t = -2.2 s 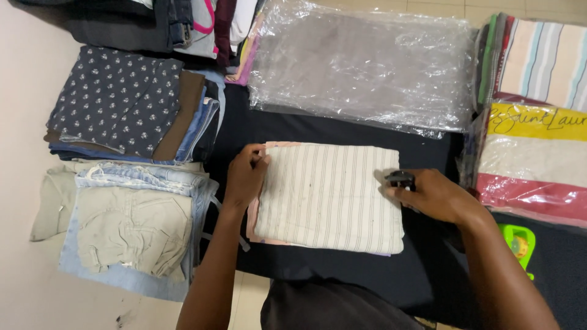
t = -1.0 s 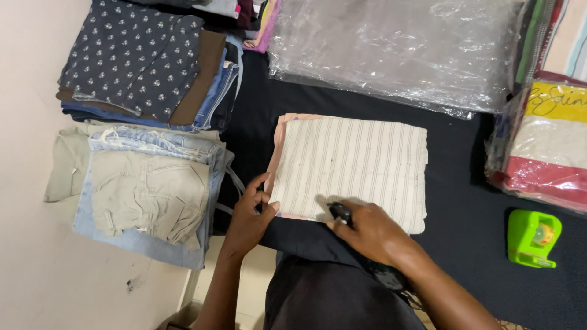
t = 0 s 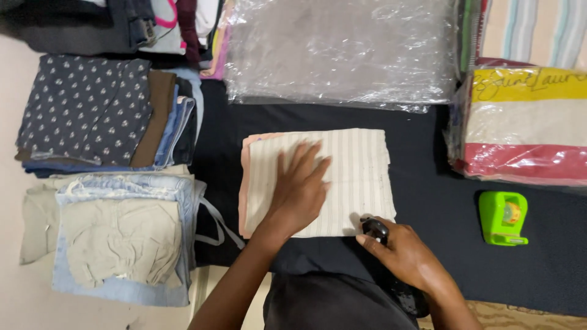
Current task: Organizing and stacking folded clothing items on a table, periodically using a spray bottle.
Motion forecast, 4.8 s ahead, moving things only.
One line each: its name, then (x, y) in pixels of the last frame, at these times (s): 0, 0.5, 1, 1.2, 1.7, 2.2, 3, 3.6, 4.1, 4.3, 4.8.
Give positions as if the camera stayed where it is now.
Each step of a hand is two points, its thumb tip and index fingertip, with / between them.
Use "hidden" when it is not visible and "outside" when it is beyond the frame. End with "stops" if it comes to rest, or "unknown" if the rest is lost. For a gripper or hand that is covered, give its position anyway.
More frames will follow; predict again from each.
black spray bottle: (394, 270) (424, 261) (408, 218) (410, 222) (421, 254) (459, 138) (453, 120) stops
left hand: (325, 184)/(325, 159) (385, 138)/(373, 137) (386, 133)/(375, 136) (386, 132)/(374, 136) (385, 129)/(371, 135) (380, 129)/(373, 132) (377, 126)/(376, 111) (325, 171)/(308, 137) (284, 191)/(262, 159) (254, 194)/(238, 164) (47, 163)/(29, 150)
right hand: (355, 235)/(366, 227) (400, 218)/(395, 213) (385, 176)/(395, 191) (387, 180)/(394, 192) (392, 217)/(406, 230) (469, 107)/(481, 98) (424, 155)/(489, 135) (329, 182)/(344, 146) (348, 155)/(371, 136) (358, 147)/(377, 137) (178, 175)/(172, 144)

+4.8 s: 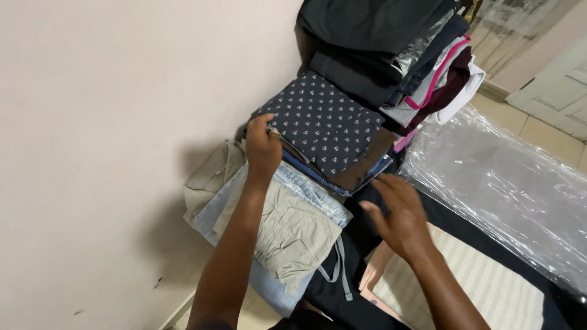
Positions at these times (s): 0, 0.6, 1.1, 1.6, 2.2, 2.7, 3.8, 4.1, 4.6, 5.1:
folded navy garment with white print: (319, 122) (321, 115) (321, 105) (333, 112) (339, 177) (411, 281) (460, 314) (458, 317) (468, 320) (464, 319)
left hand: (274, 132)/(274, 117) (267, 125)/(265, 115) (264, 130)/(261, 124) (318, 141)/(330, 138) (327, 153)/(356, 157) (373, 214)/(408, 230) (407, 269)/(417, 236) (406, 274)/(411, 238) (404, 267)/(400, 229) (476, 293)/(478, 264)
right hand: (363, 206)/(375, 182) (311, 163)/(320, 133) (320, 130)/(334, 120) (338, 140)/(348, 125) (410, 218)/(413, 205) (453, 325)/(453, 303) outside outside outside (466, 309)/(486, 273)

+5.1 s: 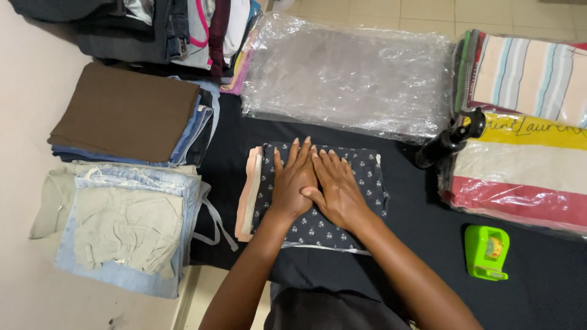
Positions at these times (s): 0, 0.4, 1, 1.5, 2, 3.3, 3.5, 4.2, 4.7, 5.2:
black spray bottle: (447, 142) (447, 142) (447, 142) (447, 142) (447, 142) (447, 142) (447, 142) (457, 145) (418, 177) (355, 206)
left hand: (320, 172)/(315, 147) (317, 166)/(301, 141) (313, 165)/(299, 142) (312, 165)/(297, 142) (319, 218)/(290, 192) (344, 226)/(303, 194) (345, 225)/(303, 193) (322, 209)/(281, 187) (308, 198)/(268, 178) (283, 153)/(276, 149)
right hand: (303, 191)/(318, 151) (322, 171)/(343, 144) (297, 221)/(319, 177) (305, 266)/(317, 217) (282, 213)/(274, 177) (324, 177)/(328, 146) (340, 159)/(343, 139) (450, 137)/(503, 111) (405, 153)/(397, 139) (320, 178)/(319, 177)

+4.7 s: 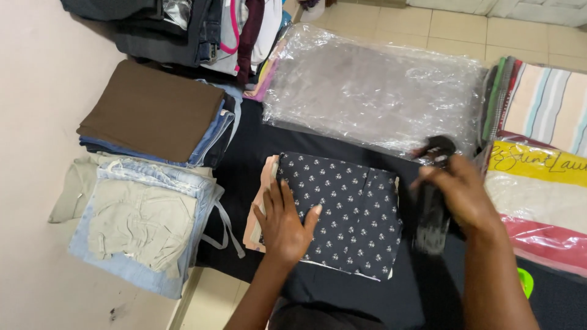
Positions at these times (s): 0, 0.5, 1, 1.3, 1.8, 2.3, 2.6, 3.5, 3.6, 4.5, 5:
black spray bottle: (434, 197) (364, 220) (416, 232) (418, 240) (416, 304) (406, 307) (389, 299) (315, 290) (311, 289) (319, 219) (332, 236)
left hand: (319, 207)/(281, 183) (298, 159)/(292, 154) (316, 152)/(312, 147) (378, 174)/(370, 165) (377, 170)/(365, 165) (360, 175)/(356, 156) (296, 208)/(287, 180) (269, 230)/(263, 215) (268, 229)/(264, 212) (280, 230)/(271, 195) (283, 217)/(273, 183)
right hand: (423, 173)/(416, 157) (333, 189)/(332, 187) (389, 194)/(382, 187) (397, 204)/(391, 198) (393, 264)/(384, 238) (381, 278)/(378, 244) (359, 273)/(357, 239) (276, 270)/(284, 227) (275, 265)/(284, 226) (290, 185)/(295, 182) (304, 201)/(311, 177)

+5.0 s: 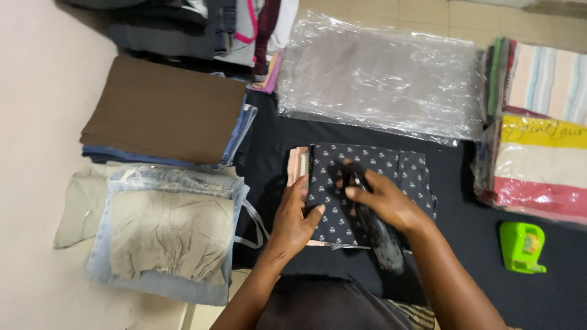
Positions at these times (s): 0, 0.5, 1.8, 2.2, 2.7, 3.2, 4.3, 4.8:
black spray bottle: (374, 221) (400, 284) (457, 242) (444, 211) (482, 156) (492, 145) (490, 153) (490, 153)
left hand: (324, 209)/(305, 175) (376, 206)/(375, 180) (416, 187)/(408, 158) (423, 181)/(412, 156) (424, 179)/(413, 157) (423, 179)/(413, 157) (370, 164)/(347, 140) (367, 187)/(345, 157)
right hand: (348, 190)/(345, 165) (387, 250)/(386, 223) (460, 213)/(458, 182) (437, 181)/(433, 156) (491, 136)/(513, 112) (512, 131)/(573, 107) (378, 189)/(393, 158) (382, 182)/(403, 147)

